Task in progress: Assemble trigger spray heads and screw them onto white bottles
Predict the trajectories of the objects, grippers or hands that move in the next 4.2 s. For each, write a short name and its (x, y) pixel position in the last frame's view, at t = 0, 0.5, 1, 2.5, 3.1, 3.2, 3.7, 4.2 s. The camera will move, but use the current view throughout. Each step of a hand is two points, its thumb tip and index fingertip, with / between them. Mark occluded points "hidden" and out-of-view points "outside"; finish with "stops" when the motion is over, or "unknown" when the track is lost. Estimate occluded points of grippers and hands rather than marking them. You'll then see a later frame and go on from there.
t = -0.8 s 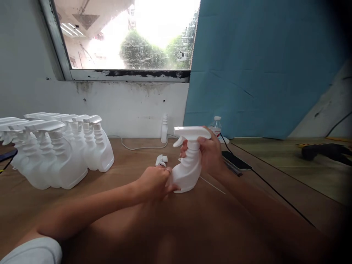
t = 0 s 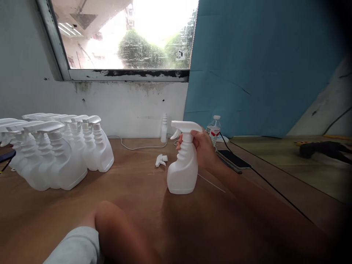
right hand: (191, 131)/(188, 132) (190, 130)/(184, 136) (185, 136)/(182, 136) (179, 141)/(178, 141) (180, 139)/(178, 141) (180, 141)/(178, 141) (181, 139)/(178, 139) (182, 139)/(177, 142)

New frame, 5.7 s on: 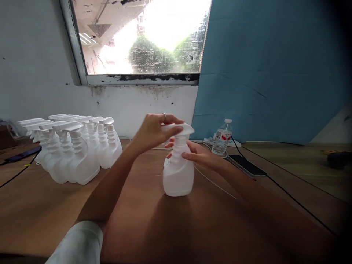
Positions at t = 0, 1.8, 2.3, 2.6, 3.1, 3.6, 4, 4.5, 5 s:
white plastic bottle: (178, 174) (90, 165) stops
white trigger spray head with tube: (182, 131) (79, 130) stops
white trigger spray head: (169, 162) (169, 162) (169, 162) (170, 160) (178, 172) (181, 182) stops
small white ring gasket: hidden (189, 162) (190, 167) (191, 172) (187, 168) (184, 176) (184, 178) hidden hidden
left hand: (183, 128)/(184, 125) (84, 124)/(72, 124) (166, 151)/(164, 150) (173, 173)/(173, 167) (177, 174)/(173, 175) (181, 181)/(180, 176) (180, 181)/(183, 178) stops
right hand: (181, 154)/(170, 146) (199, 167)/(196, 167) (191, 172)/(188, 171) (192, 173)/(189, 174) (189, 169)/(187, 171) (188, 178)/(182, 179) (190, 181)/(185, 182) (188, 183)/(186, 182) (188, 183)/(185, 183)

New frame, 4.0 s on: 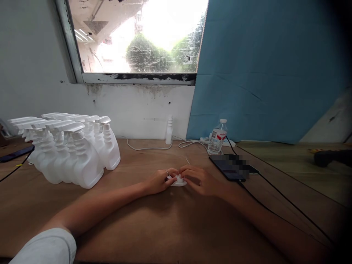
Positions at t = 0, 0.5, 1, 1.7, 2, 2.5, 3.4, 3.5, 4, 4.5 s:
thin white dip tube: (188, 161) (188, 161) (188, 161) (188, 161) (205, 180) (191, 161) (195, 151) (197, 153) (196, 148) (193, 145)
left hand: (176, 179)/(179, 177) (174, 179)/(180, 178) (173, 179)/(181, 178) (171, 180)/(179, 178) (172, 178)/(176, 179) (177, 188)/(178, 176) (178, 186)/(181, 176) (178, 186)/(181, 176) (178, 183)/(181, 174) (178, 181)/(180, 174)
right hand: (186, 179)/(181, 181) (184, 181)/(182, 181) (183, 181)/(180, 181) (181, 182)/(174, 176) (200, 176)/(205, 176) (197, 173)/(197, 173) (180, 175)/(179, 177) (179, 175)/(179, 178) (177, 173)/(180, 177) (177, 172)/(178, 175)

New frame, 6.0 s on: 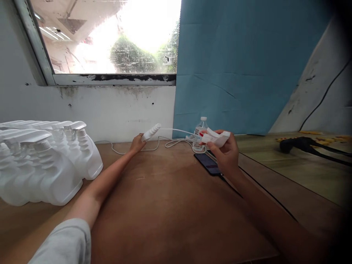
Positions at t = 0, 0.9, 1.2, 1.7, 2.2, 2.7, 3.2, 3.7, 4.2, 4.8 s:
white plastic bottle: (149, 134) (161, 155) (165, 171) (164, 171) stops
white trigger spray head: (216, 138) (191, 132) (174, 128) (167, 130) stops
left hand: (146, 140)/(145, 135) (154, 162)/(156, 152) (158, 177)/(161, 169) (147, 120)/(153, 115) (165, 128)/(167, 127) (166, 129)/(167, 129) stops
right hand: (208, 142)/(214, 135) (189, 140)/(189, 129) (173, 137)/(171, 129) (164, 138)/(163, 134) (166, 140)/(162, 140) (163, 141)/(162, 140) (162, 142)/(161, 140) (164, 140)/(161, 141) (165, 140)/(163, 141) (162, 145)/(158, 144)

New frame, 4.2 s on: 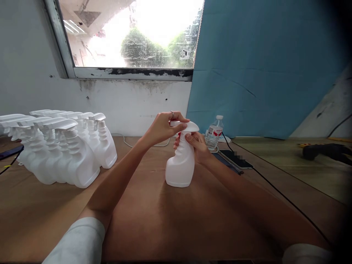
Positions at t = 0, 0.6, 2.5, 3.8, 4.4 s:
white plastic bottle: (180, 167) (181, 167) (110, 172) (94, 165) (94, 166)
white trigger spray head: (188, 128) (187, 128) (95, 131) (79, 126) (79, 127)
left hand: (186, 125)/(187, 126) (189, 125)/(188, 126) (104, 186)/(95, 182) (101, 184)/(82, 199) (163, 196)/(170, 176)
right hand: (186, 135)/(182, 136) (182, 141)/(177, 139) (173, 172)/(166, 160) (173, 173)/(169, 169) (190, 152)/(179, 152)

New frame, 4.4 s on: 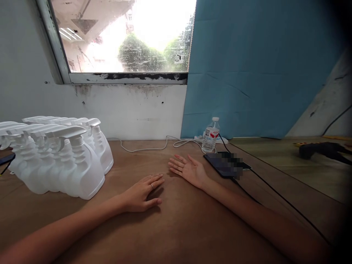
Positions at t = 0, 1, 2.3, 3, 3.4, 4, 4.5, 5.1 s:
left hand: (160, 202)/(167, 181) (133, 159)/(156, 164) (130, 158)/(154, 161) (132, 159)/(154, 162) (131, 158)/(155, 163) (142, 180)/(149, 165) (142, 173)/(146, 166) (143, 173)/(146, 169)

